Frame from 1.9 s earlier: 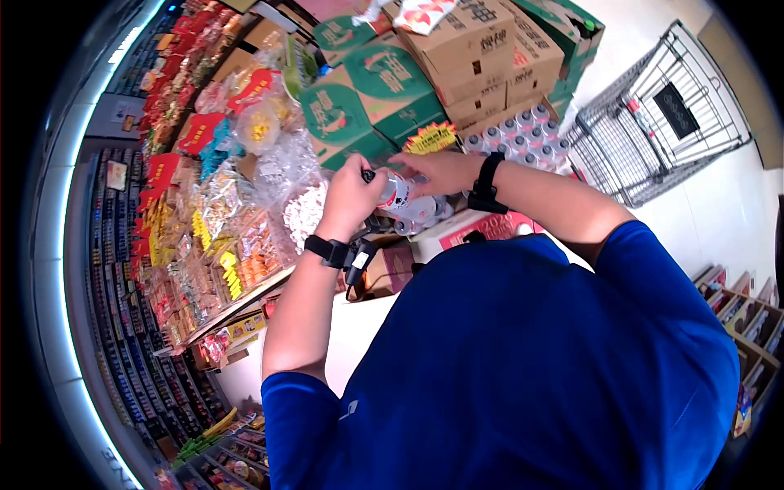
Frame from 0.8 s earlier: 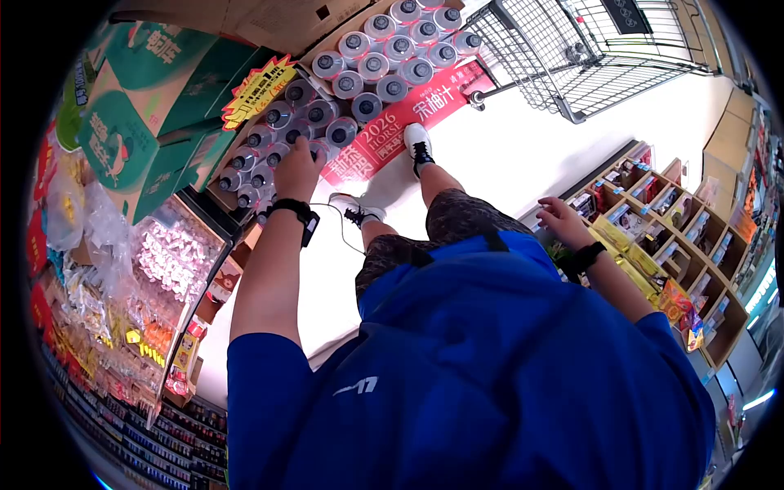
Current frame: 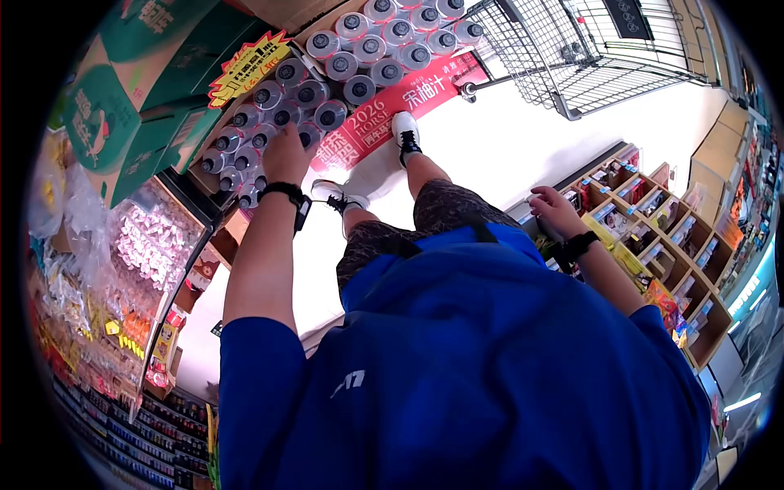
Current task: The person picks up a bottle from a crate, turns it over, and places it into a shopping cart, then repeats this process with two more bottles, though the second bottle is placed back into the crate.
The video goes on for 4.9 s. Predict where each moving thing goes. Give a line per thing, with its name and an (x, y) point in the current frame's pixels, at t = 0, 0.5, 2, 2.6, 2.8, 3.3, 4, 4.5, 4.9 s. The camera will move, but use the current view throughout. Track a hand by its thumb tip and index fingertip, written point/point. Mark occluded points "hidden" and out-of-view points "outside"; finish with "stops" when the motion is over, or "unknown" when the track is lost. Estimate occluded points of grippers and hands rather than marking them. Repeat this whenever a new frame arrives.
clear drink bottle with black cap: hidden (282, 162) outside outside (214, 440) (259, 242) (284, 156) stops
left hand: (312, 140)/(293, 131) (283, 168)/(280, 157) outside outside (180, 472)/(157, 451) (237, 233)/(230, 220) (291, 154)/(270, 149) (266, 183)/(256, 168) (255, 201)/(250, 192)
right hand: (532, 198)/(531, 189) (523, 192)/(522, 184) outside (251, 465)/(182, 447) (237, 429)/(162, 393) (338, 191)/(335, 161) (496, 185)/(498, 178) (493, 176)/(493, 172) (473, 178)/(474, 169)

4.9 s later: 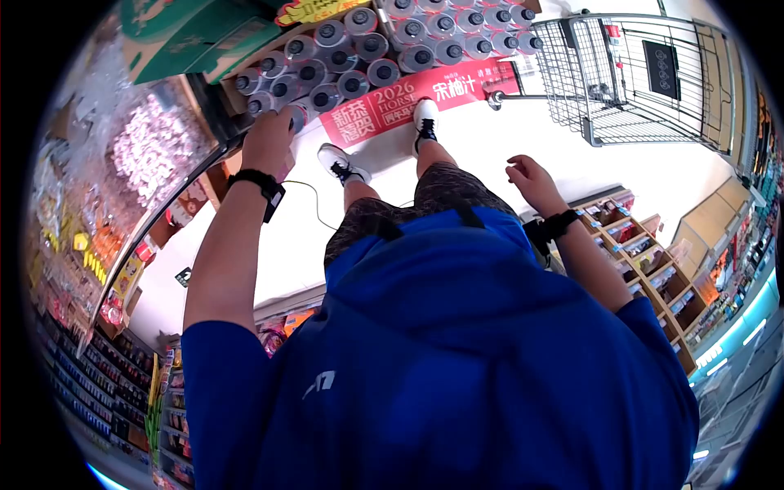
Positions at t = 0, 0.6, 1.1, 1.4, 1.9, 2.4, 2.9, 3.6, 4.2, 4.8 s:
clear drink bottle with black cap: (293, 119) (179, 412) (141, 438) (179, 408) (201, 369) (271, 185) (291, 119) (294, 109) stops
left hand: (287, 128)/(285, 117) outside unknown
right hand: (506, 167)/(507, 160) (255, 395)/(158, 335) (208, 417)/(133, 423) (229, 445)/(166, 351) (252, 382)/(204, 322) (373, 139)/(362, 122) (522, 188)/(516, 188) (517, 188)/(515, 185) (516, 186)/(515, 185) (513, 181)/(513, 178)

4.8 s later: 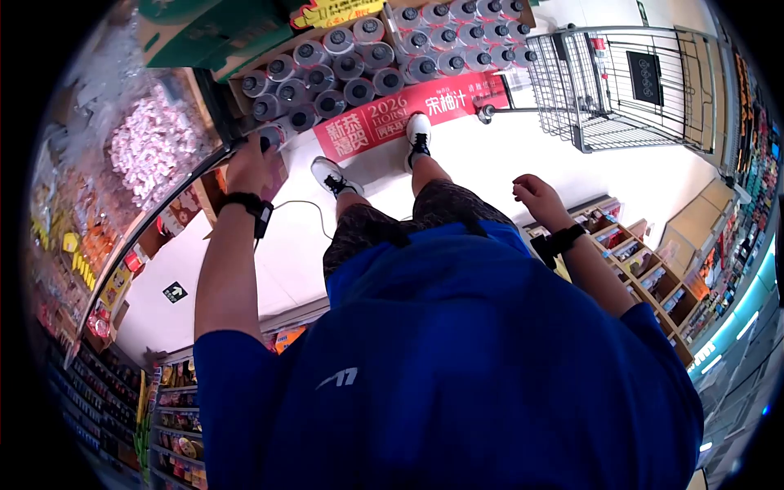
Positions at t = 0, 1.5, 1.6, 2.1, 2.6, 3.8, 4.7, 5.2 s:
clear drink bottle with black cap: (270, 138) outside outside (241, 351) (261, 184) (272, 132) stops
clear drink bottle with black cap: (265, 108) (265, 108) (265, 108) (265, 108) (265, 108) (265, 108) (252, 113) (121, 392)
right hand: (513, 185)/(513, 182) (253, 473)/(112, 412) (266, 472)/(126, 422) (253, 287)/(171, 218) (488, 149)/(476, 146) (514, 171)/(510, 170) (527, 169)/(521, 167) (301, 274)/(240, 178)

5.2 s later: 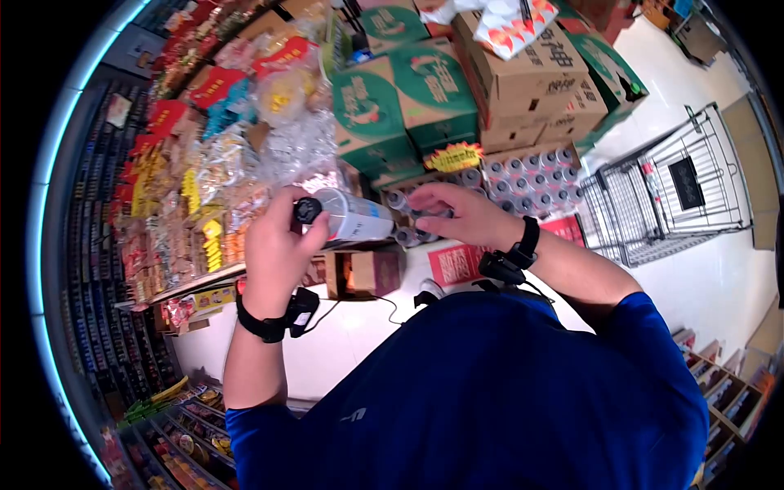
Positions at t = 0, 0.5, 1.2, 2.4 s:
clear drink bottle with black cap: (349, 217) (335, 249) (350, 288) (377, 217)
left hand: (321, 212)/(308, 201) (276, 200)/(239, 199) (281, 169)/(266, 188) (374, 202)/(361, 201)
right hand: (422, 223)/(412, 199) (354, 272)/(326, 183) (376, 277)/(308, 256) (558, 251)/(556, 253)

